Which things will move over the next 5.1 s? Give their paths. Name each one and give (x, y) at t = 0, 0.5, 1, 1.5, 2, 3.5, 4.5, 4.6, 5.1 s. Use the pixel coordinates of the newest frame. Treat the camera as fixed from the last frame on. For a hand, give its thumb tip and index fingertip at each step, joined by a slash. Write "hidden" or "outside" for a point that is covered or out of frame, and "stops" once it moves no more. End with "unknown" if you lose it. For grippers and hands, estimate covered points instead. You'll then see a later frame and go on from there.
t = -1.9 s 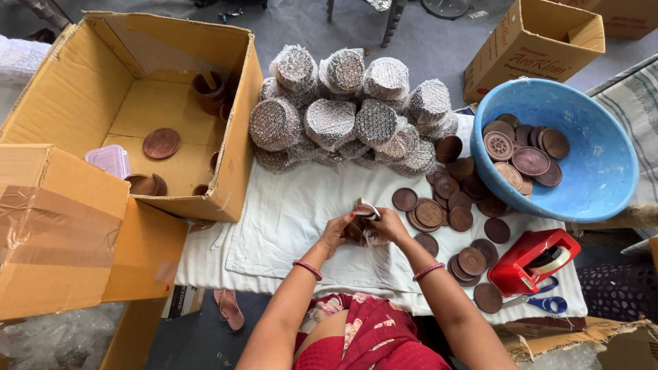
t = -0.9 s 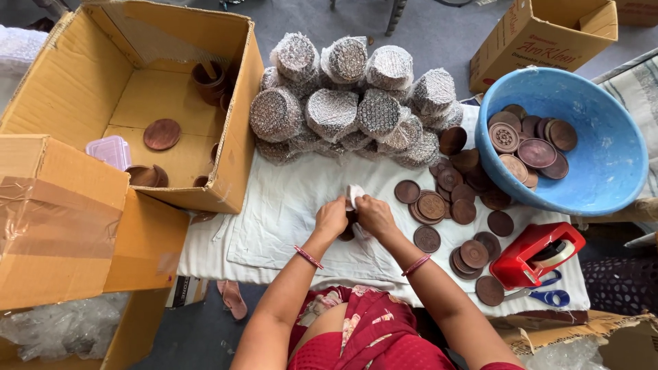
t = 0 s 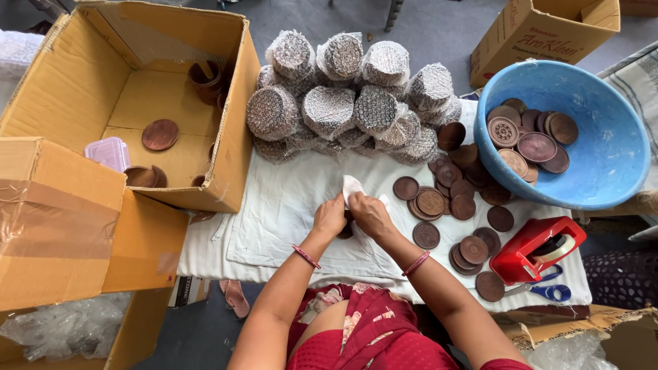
dark wooden coaster holder: (347, 223) (348, 221) (352, 216) (350, 210) (345, 207) (352, 212) (352, 213) (351, 216) (356, 222)
small white wiping cloth: (354, 191) (352, 197) (364, 205) (362, 193) (364, 219) (364, 223) (364, 224) (361, 220) (355, 207)
left hand: (340, 214)/(341, 198) (339, 216)/(337, 174) (342, 221)/(344, 183) (352, 207)/(344, 196) (350, 216)/(339, 195) (343, 211)/(341, 194) (340, 214)/(344, 199) (340, 214)/(344, 200) (344, 211)/(344, 204)

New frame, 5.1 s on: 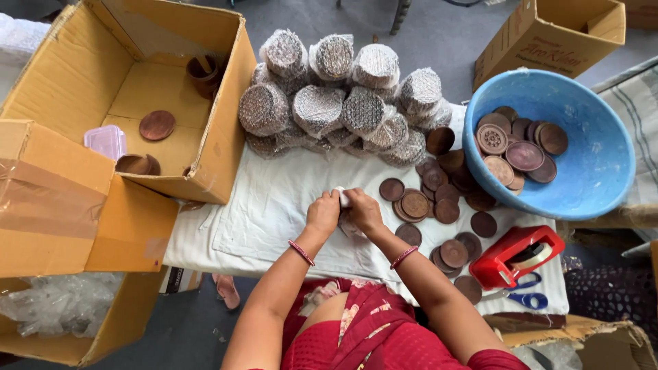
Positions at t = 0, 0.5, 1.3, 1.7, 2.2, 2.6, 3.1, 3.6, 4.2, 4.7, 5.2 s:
small white wiping cloth: (342, 199) (344, 197) (351, 217) (341, 196) (342, 193) (342, 189) (339, 191) (341, 192) (348, 194) (359, 204) (362, 197)
left hand: (332, 203)/(333, 196) (330, 206)/(331, 196) (333, 205)/(335, 193) (331, 202)/(333, 192) (331, 200)/(335, 188) (328, 197)/(331, 185) (333, 204)/(335, 193) (335, 206)/(336, 194) (334, 203)/(339, 189) (334, 206)/(336, 193) (356, 211)/(351, 186)
right hand: (349, 205)/(344, 192) (346, 203)/(345, 191) (353, 207)/(352, 194) (345, 205)/(341, 186) (347, 197)/(345, 184) (350, 196)/(347, 182) (348, 192)/(341, 178) (348, 196)/(342, 182) (353, 198)/(352, 181) (355, 203)/(363, 194) (366, 200)/(363, 186)

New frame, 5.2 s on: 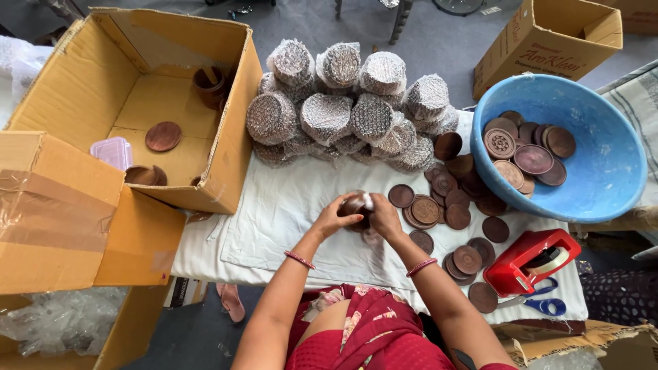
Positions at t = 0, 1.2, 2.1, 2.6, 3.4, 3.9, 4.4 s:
dark wooden coaster holder: (354, 212) (360, 220) (340, 216) (354, 208) (340, 210) (339, 211) (333, 211)
small white wiping cloth: (368, 206) (357, 205) (358, 212) (373, 184) (365, 202) (365, 202) (344, 205)
left hand: (363, 219)/(356, 194) (352, 212)/(356, 179) (327, 209)/(319, 181) (338, 201)/(347, 197) (325, 199)/(340, 200) (312, 200)/(340, 200) (307, 197)/(339, 196)
right hand: (372, 208)/(368, 194) (362, 205)/(360, 196) (348, 216)/(360, 212) (371, 191)/(382, 177) (339, 228)/(345, 197) (352, 208)/(357, 193) (345, 188)/(354, 178)

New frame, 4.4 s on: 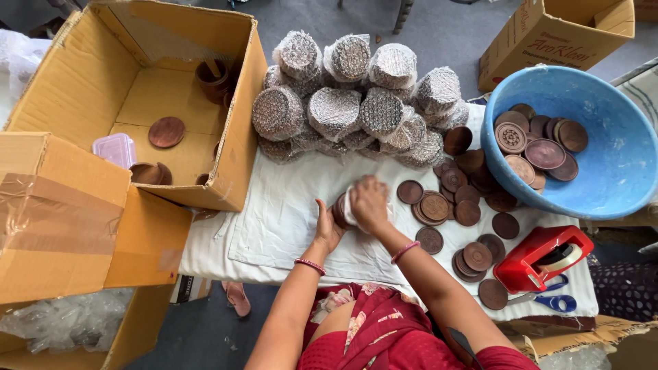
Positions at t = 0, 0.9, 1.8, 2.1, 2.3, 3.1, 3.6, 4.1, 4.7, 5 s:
small white wiping cloth: (353, 206) (367, 219) (374, 215) (364, 219) (377, 219) (376, 214) (377, 215) (378, 211) (361, 219) (375, 217)
left hand: (315, 197)/(347, 196) (316, 197)/(347, 199) (330, 201)/(342, 199) (329, 201)/(341, 200) (330, 201)/(345, 198) (331, 202)/(341, 196) (332, 203)/(344, 201) (330, 204)/(344, 201) (329, 203)/(346, 202) (324, 202)/(343, 203)
right hand: (354, 188)/(364, 178) (343, 233)/(334, 222) (337, 207)/(347, 184) (353, 193)/(362, 179) (327, 216)/(330, 193) (331, 203)/(341, 179) (337, 204)/(341, 187) (330, 209)/(334, 195) (344, 195)/(347, 193) (327, 209)/(334, 200)

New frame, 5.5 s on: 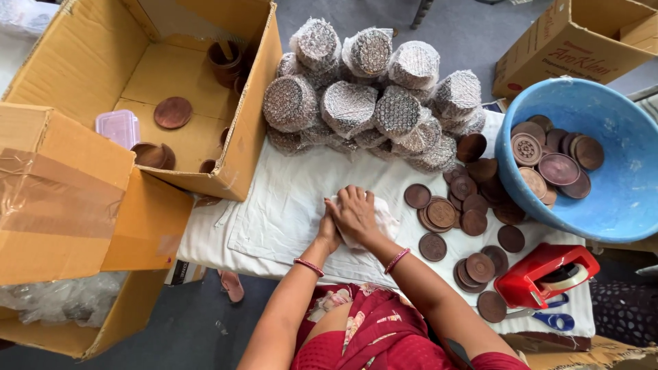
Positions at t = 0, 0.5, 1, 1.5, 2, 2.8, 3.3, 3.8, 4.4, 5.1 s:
small white wiping cloth: (378, 218) (380, 219) (379, 215) (381, 219) (379, 220) (373, 220) (378, 220) (368, 218) (372, 216) (365, 213)
right hand: (328, 199)/(343, 199) (326, 209)/(342, 195) (324, 204)/(341, 193) (328, 205)/(341, 189) (329, 201)/(337, 194) (354, 185)/(365, 178) (374, 202)/(372, 199) (352, 190)/(355, 180) (336, 196)/(342, 191) (368, 231)/(347, 234)

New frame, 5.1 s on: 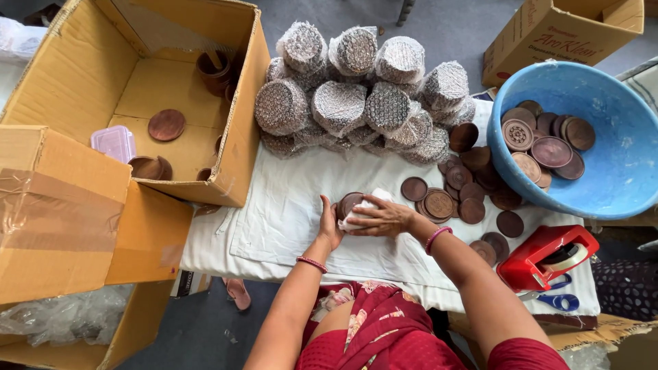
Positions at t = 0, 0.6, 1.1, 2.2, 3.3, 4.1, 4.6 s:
dark wooden coaster holder: (350, 208) (346, 211) hidden (351, 209) (355, 198) (354, 195) (352, 212)
small white wiping cloth: (366, 209) (364, 209) (376, 204) (354, 197) (362, 204) (366, 200) (345, 185)
left hand: (319, 195)/(349, 199) (321, 195)/(347, 196) (318, 197)/(347, 197) (347, 200)/(350, 194) (321, 194)/(349, 195) (331, 197)/(348, 197) (343, 199)/(348, 194)
right hand: (370, 226)/(349, 231) (349, 185)/(352, 174) (334, 208)/(331, 197) (355, 194)/(355, 188) (341, 218)/(336, 201) (339, 213)/(338, 193) (348, 186)/(347, 179)

